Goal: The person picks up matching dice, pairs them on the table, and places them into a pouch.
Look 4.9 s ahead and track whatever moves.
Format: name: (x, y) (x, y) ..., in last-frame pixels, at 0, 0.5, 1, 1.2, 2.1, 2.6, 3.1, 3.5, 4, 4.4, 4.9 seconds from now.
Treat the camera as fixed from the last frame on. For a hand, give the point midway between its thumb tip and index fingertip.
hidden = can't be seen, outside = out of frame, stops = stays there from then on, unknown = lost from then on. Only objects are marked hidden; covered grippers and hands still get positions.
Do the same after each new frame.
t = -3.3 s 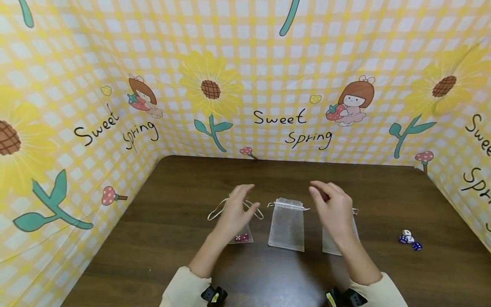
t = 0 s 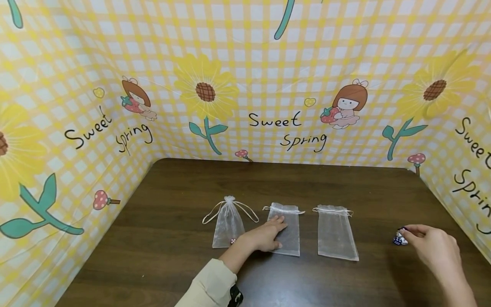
blue die: (401, 230) (361, 237) (330, 248) (318, 256) (306, 278) stops
blue die: (397, 240) (397, 240) (397, 240) (397, 240) (397, 240) (397, 240) (397, 240) (396, 239) (395, 239) (380, 239) (335, 257)
right hand: (391, 226) (349, 235) (319, 247) (308, 255) (297, 277) (331, 242) (382, 230) (382, 235) (382, 235) (367, 236) (323, 256)

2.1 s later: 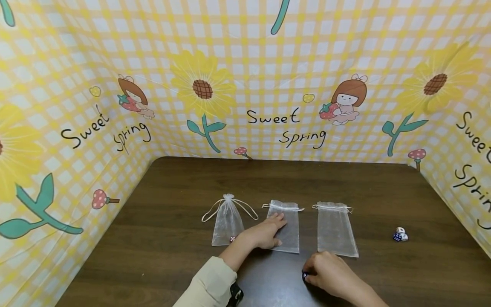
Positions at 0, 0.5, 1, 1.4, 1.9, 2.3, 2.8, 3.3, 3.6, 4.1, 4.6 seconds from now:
blue die: (397, 237) (397, 237) (397, 237) (396, 236) (395, 236) (380, 236) (334, 254) (314, 270) (314, 271) stops
right hand: (296, 275) (330, 239) (381, 227) (382, 232) (381, 231) (366, 233) (322, 253) (303, 268) (303, 271) (304, 252) (306, 242)

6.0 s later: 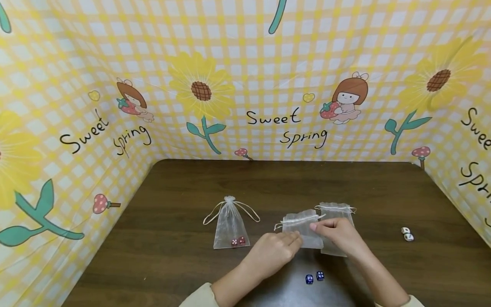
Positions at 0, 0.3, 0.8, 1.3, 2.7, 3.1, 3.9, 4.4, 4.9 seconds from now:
sheer white drawstring pouch: (302, 229) (302, 228) (308, 219) (297, 235) (285, 239) (285, 240) (288, 243) stops
blue die: (320, 275) (320, 275) (320, 275) (320, 275) (320, 275) (321, 267) (324, 215) (308, 208) (295, 230)
left hand: (289, 239) (290, 239) (271, 206) (284, 219) (273, 215) (274, 215) (279, 220) stops
right hand: (302, 225) (303, 223) (314, 222) (306, 230) (307, 271) (311, 264) (315, 215) (299, 210) (288, 221)

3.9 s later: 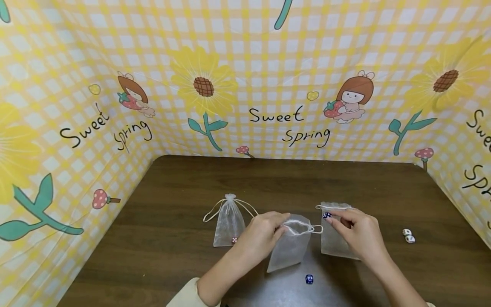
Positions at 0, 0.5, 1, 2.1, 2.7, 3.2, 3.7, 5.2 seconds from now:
sheer white drawstring pouch: (290, 243) (290, 246) (288, 245) (281, 229) (282, 232) (283, 234) (287, 237) (288, 236)
blue die: (309, 279) (309, 279) (309, 279) (309, 279) (312, 272) (326, 241) (334, 212) (289, 245)
blue die: (327, 216) (311, 209) (298, 230) (278, 243) (281, 246) (280, 248) (282, 252) (286, 250)
left hand: (281, 220) (282, 222) (282, 220) (273, 207) (275, 209) (277, 212) (281, 216) (284, 214)
right hand: (317, 215) (301, 211) (290, 221) (300, 263) (300, 269) (314, 239) (322, 211) (312, 206)

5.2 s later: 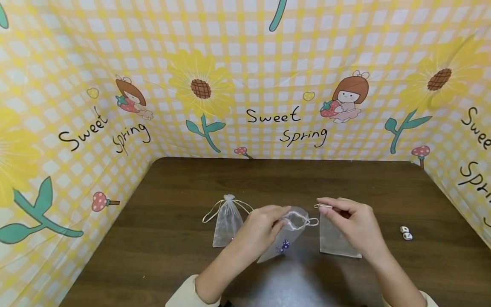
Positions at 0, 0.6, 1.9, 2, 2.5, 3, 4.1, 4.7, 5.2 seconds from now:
sheer white drawstring pouch: (285, 235) (289, 234) (306, 223) (306, 222) (300, 223) (300, 223) (297, 219) (286, 232) (284, 225)
left hand: (282, 213) (282, 213) (267, 211) (266, 211) (262, 211) (260, 211) (248, 210) (241, 221) (241, 209)
right hand: (309, 204) (302, 219) (325, 203) (327, 202) (332, 202) (337, 202) (344, 200) (329, 214) (316, 200)

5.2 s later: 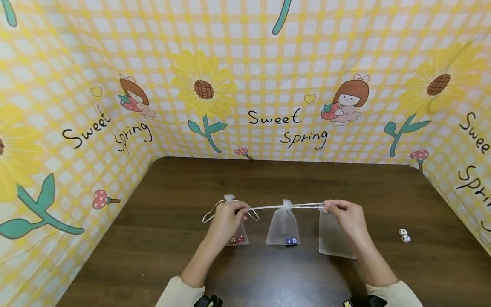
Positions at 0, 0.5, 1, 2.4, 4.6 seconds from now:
left hand: (241, 209) (251, 203) (257, 214) (341, 234) unknown
right hand: (316, 201) (302, 201) (290, 217) (376, 217) unknown

